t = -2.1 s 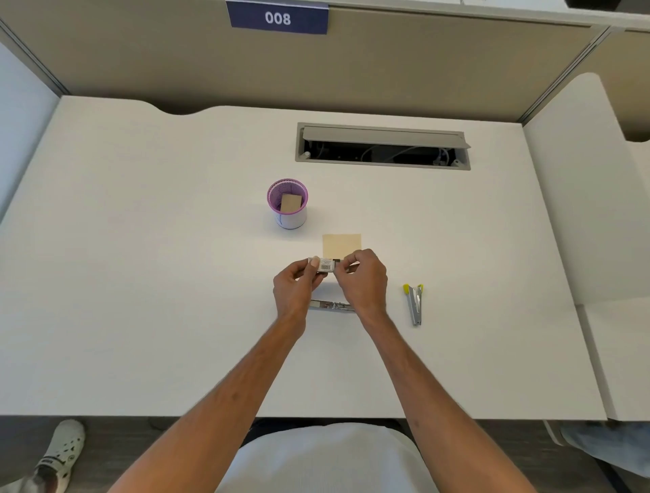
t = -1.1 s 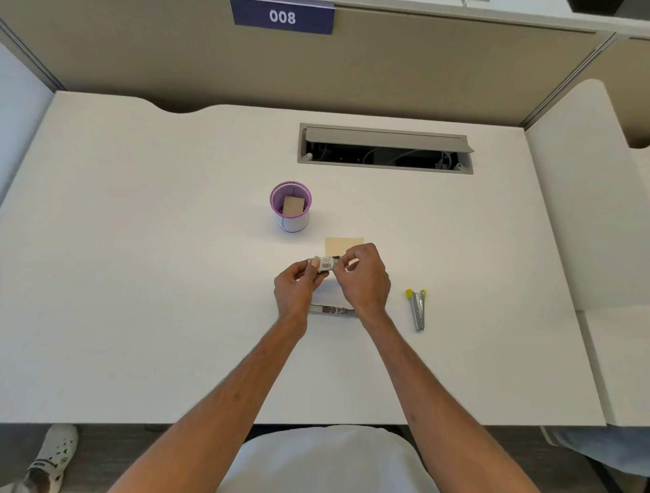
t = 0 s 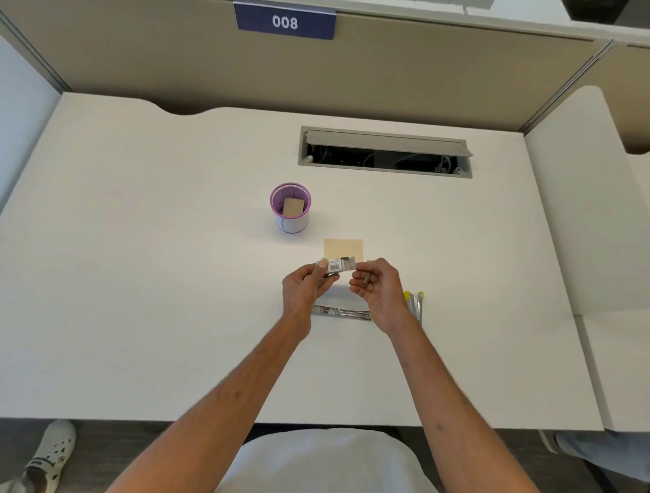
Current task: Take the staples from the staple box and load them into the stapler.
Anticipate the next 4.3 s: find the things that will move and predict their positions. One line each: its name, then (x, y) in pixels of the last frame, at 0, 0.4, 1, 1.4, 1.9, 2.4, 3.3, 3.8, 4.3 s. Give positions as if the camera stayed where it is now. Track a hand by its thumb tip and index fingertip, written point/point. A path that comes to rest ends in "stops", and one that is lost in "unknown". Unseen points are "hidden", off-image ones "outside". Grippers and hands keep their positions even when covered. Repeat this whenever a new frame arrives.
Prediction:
small white staple box: (336, 265) (338, 266) (341, 267) (344, 264) (387, 249) (426, 223) (429, 219) (424, 223) (424, 223)
left hand: (324, 260)/(330, 267) (327, 261)/(332, 265) (332, 262)/(335, 263) (335, 260)/(338, 262) (342, 261)/(338, 251) (398, 269)/(403, 251) (349, 259)/(364, 247) (309, 297)/(334, 284) (313, 308)/(337, 299)
right hand: (366, 267)/(354, 268) (353, 267)/(353, 270) (356, 270)/(351, 272) (357, 269)/(354, 268) (396, 260)/(395, 261) (435, 228)/(435, 232) (424, 234)/(421, 234) (359, 318)/(351, 307) (351, 317)/(345, 310)

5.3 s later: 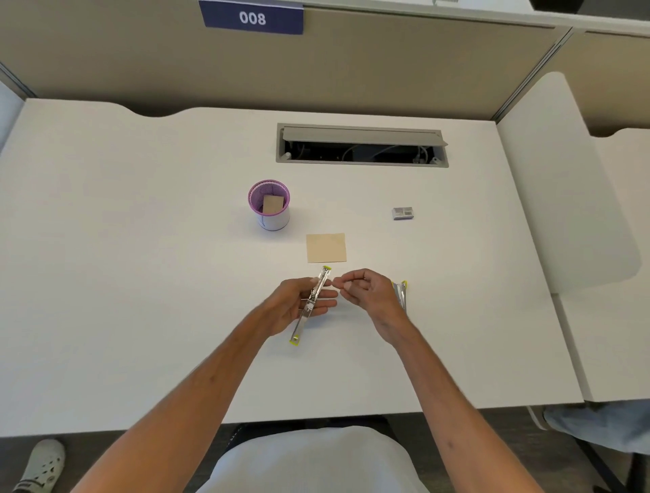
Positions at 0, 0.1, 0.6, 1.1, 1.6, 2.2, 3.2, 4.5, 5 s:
silver stapler with yellow tips: (310, 305) (311, 303) (326, 302) (328, 289) (327, 284) (322, 265) (324, 274) (329, 286) (319, 280)
left hand: (316, 284)/(331, 285) (316, 282)/(330, 283) (324, 280)/(339, 279) (325, 269)/(337, 267) (316, 257)/(335, 262) (320, 259)/(337, 260) (318, 256)/(336, 262) (319, 259)/(337, 260) (309, 256)/(322, 256)
right hand: (347, 285)/(344, 282) (351, 279)/(343, 284) (345, 272)/(340, 273) (352, 273)/(351, 271) (343, 258)/(345, 255) (324, 269)/(327, 263) (319, 284)/(319, 246) (361, 308)/(341, 284) (337, 305)/(325, 288)

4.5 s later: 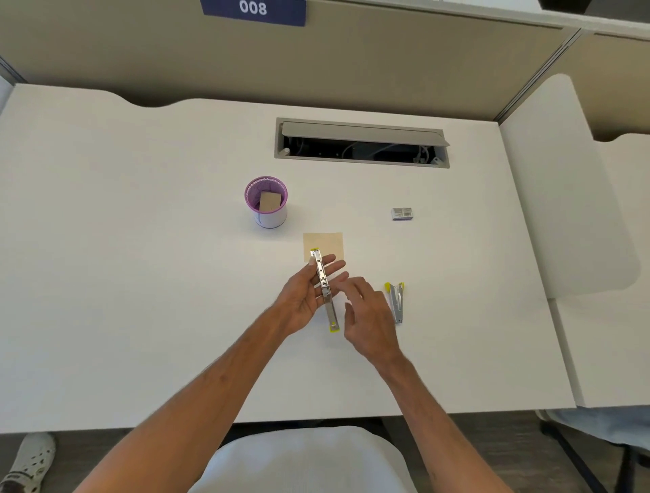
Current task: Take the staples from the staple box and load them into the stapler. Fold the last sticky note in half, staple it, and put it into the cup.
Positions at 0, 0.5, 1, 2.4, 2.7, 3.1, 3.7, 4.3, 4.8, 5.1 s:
left hand: (316, 259)/(334, 261) (306, 256)/(318, 256) (314, 262)/(335, 267) (302, 271)/(298, 266) (295, 273)/(301, 258) (300, 270)/(305, 254) (309, 257)/(311, 240) (312, 241)/(318, 234) (319, 253)/(319, 251) (317, 255)/(318, 249)
right hand: (357, 310)/(337, 286) (333, 306)/(321, 290) (320, 263)/(327, 264) (317, 279)/(334, 277) (315, 281)/(334, 271) (312, 281)/(335, 270) (329, 261)/(326, 239) (338, 249)/(330, 240) (342, 256)/(338, 255) (343, 258)/(339, 254)

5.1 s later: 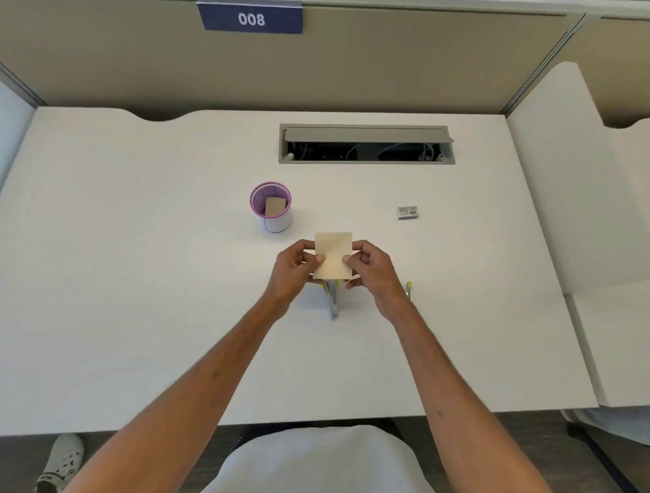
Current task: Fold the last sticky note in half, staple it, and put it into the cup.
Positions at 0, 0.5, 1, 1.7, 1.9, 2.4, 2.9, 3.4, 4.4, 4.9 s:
silver stapler with yellow tips: (331, 299) (331, 299) (331, 299) (331, 299) (331, 299) (331, 299) (331, 299) (329, 284) (325, 285) (330, 281)
pale yellow sticky note: (333, 255) (336, 264) (330, 267) (326, 270) (327, 269) (329, 267) (314, 259) (313, 257) (324, 257) (328, 258)
left hand: (321, 257)/(322, 251) (316, 245)/(332, 254) (331, 256)/(330, 267) (322, 260)/(326, 269) (322, 257)/(329, 265) (319, 256)/(325, 267) (304, 257)/(301, 258) (307, 262)/(304, 264) (317, 264)/(314, 264) (319, 263)/(316, 268)
right hand: (347, 259)/(344, 255) (356, 262)/(346, 256) (344, 252)/(336, 259) (337, 260)/(336, 266) (338, 258)/(337, 265) (340, 257)/(340, 264) (340, 277)/(343, 275) (324, 280)/(342, 281) (323, 269)/(320, 273) (327, 263)/(323, 268)

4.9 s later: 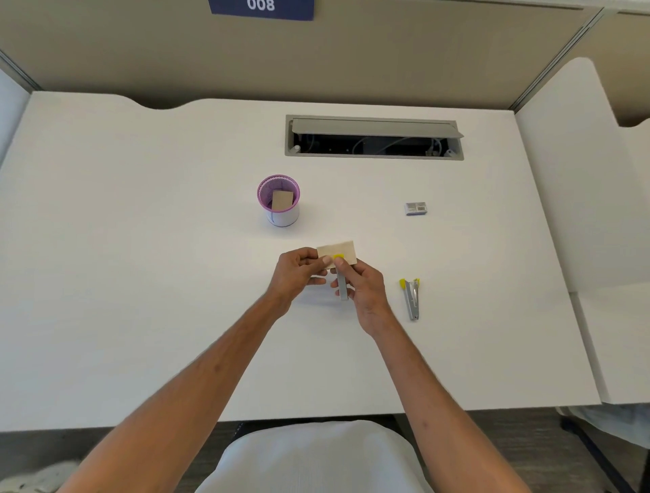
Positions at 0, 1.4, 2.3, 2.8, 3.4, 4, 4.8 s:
silver stapler with yellow tips: (341, 278) (336, 291) (336, 297) stops
pale yellow sticky note: (337, 253) (325, 251) (320, 259) (326, 253) (328, 253) (324, 254) (304, 200)
left hand: (329, 259)/(325, 263) (310, 245)/(312, 255) (306, 251)/(308, 261) (310, 247)/(313, 258) (312, 238)/(318, 253) (314, 245)/(315, 255) (293, 273)/(291, 254)
right hand: (337, 259)/(333, 264) (327, 273)/(343, 280) (336, 275)/(359, 271) (342, 264)/(336, 254) (342, 248)/(338, 241) (354, 270)/(338, 242) (326, 200)/(321, 193)

